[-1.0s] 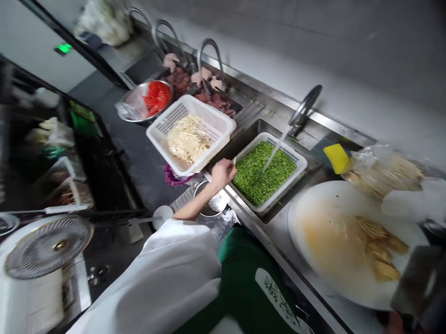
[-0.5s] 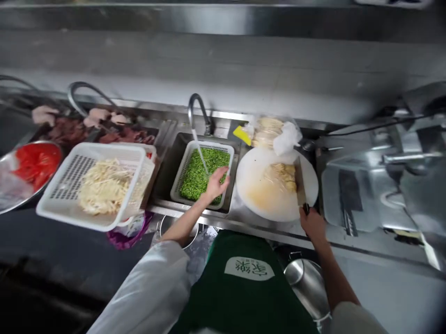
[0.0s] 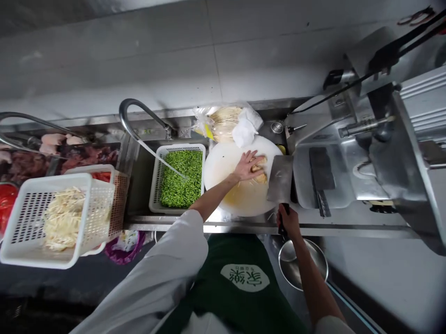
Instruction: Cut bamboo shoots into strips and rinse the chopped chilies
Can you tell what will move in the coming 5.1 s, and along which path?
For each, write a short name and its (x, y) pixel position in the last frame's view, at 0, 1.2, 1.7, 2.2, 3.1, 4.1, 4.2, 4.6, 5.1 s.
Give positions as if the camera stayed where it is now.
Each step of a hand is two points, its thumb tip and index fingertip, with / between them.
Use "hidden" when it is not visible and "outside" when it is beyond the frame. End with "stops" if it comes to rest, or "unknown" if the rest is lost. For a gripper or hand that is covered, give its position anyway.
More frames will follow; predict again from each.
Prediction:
cleaver with black handle: hidden (174, 267) (143, 260) (232, 233) (244, 188) (248, 189) stops
pile of yellowish trimmings: (259, 169) (127, 280) (47, 296) (68, 275) hidden hidden hidden hidden hidden
bundle of pale bamboo shoots: (226, 122) (226, 122) (226, 122) (226, 122) (226, 122) (220, 129) (220, 129) (222, 131) (220, 133)
left hand: (263, 172)/(262, 158) (144, 269)/(133, 264) (54, 292)/(65, 284) (137, 286)/(137, 289) (209, 134)/(212, 123) (200, 130)/(203, 124) (200, 129)/(203, 122) (200, 124)/(202, 117) (198, 128)/(201, 121)

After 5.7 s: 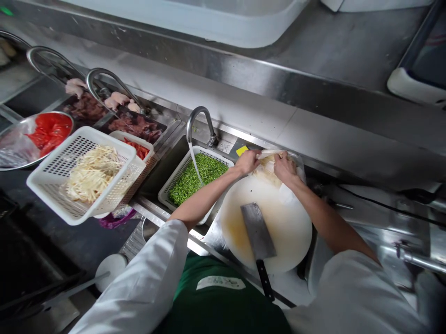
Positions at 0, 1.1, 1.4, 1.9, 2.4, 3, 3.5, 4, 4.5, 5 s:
cleaver with black handle: (258, 232) (258, 232) (258, 232) (258, 232) (276, 246) (291, 254) (282, 228) (275, 228) (270, 221) (264, 207)
bundle of pale bamboo shoots: (267, 168) (299, 159) (270, 201) (242, 220) (241, 220) (243, 221) (252, 230) (249, 224) stops
left hand: (256, 161)/(261, 155) (307, 185)/(313, 138) (266, 225)/(281, 184) (246, 242)/(252, 212) (249, 234)/(247, 204) (258, 237)/(250, 205) (272, 259)/(262, 225) (257, 244)/(257, 210) stops
right hand: (278, 163)/(277, 159) (301, 165)/(301, 154) (277, 214)/(275, 204) (263, 239)/(269, 227) (279, 303)/(282, 293) (294, 323)/(293, 324) (295, 274)/(294, 272) (288, 269)/(288, 268) (283, 268)/(284, 266) (277, 244)/(279, 243)

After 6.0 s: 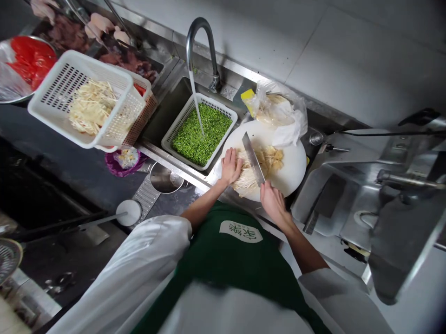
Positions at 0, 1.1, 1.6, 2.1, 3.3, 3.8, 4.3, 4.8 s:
cleaver with black handle: (254, 160) (255, 169) (253, 168) (257, 167) (260, 173) (258, 172) (256, 171) (275, 171)
bundle of pale bamboo shoots: (247, 173) (250, 172) (250, 169) (248, 165) (244, 136) (57, 88) (92, 106) (92, 106)
left hand: (240, 160)/(236, 149) (249, 166)/(241, 151) (250, 193)/(248, 164) (249, 178)/(251, 163) (247, 137)/(242, 121) (46, 66)/(44, 70) (70, 67)/(63, 77) (172, 110)/(178, 107)

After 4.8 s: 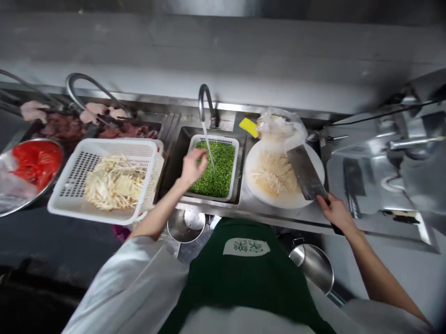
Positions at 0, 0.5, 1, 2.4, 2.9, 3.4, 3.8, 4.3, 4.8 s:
cleaver with black handle: (307, 173) (332, 200) (329, 194) hidden (323, 202) (311, 200) (302, 203) (280, 191) (129, 180)
handful of cut pale strips: (280, 172) (280, 172) (280, 172) (280, 172) (280, 172) (296, 183) (296, 184) (273, 166) (105, 172)
left hand: (207, 157)/(210, 152) (296, 170)/(277, 156) (281, 173)/(277, 161) (129, 169)/(101, 171) (257, 175)/(252, 165) (303, 192)/(295, 175) (305, 190)/(302, 179) (290, 175)/(286, 163) (109, 166)/(91, 164)
right hand: (317, 198)/(321, 202) (336, 225)/(340, 231) (332, 218)/(331, 222) unknown

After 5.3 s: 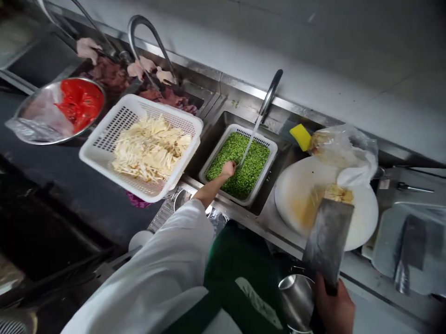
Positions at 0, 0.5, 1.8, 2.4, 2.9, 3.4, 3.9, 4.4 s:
cleaver with black handle: (329, 239) hidden (366, 268) (369, 266) (339, 254) (323, 230) (194, 174) (349, 247)
left hand: (235, 166)/(237, 168) (239, 165)/(239, 166) (316, 201)/(316, 201) (314, 178)/(308, 178) (310, 200)/(309, 191) (330, 217)/(335, 201) (164, 135)/(160, 126) (286, 178)/(288, 177)

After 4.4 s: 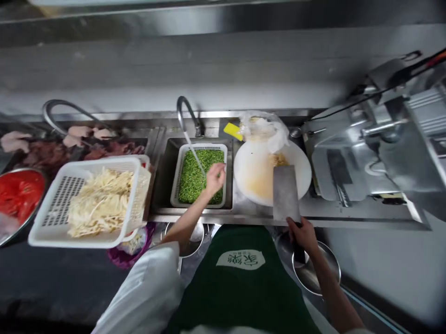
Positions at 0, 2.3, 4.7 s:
cleaver with black handle: (286, 194) (259, 210) (274, 172)
clear plastic bag: (263, 129) (263, 129) (279, 131)
left hand: (219, 168)/(223, 167) (145, 255)/(155, 257) (258, 125)/(260, 123)
right hand: (283, 217)/(290, 226) (269, 239)/(274, 237) (268, 138)/(264, 137)

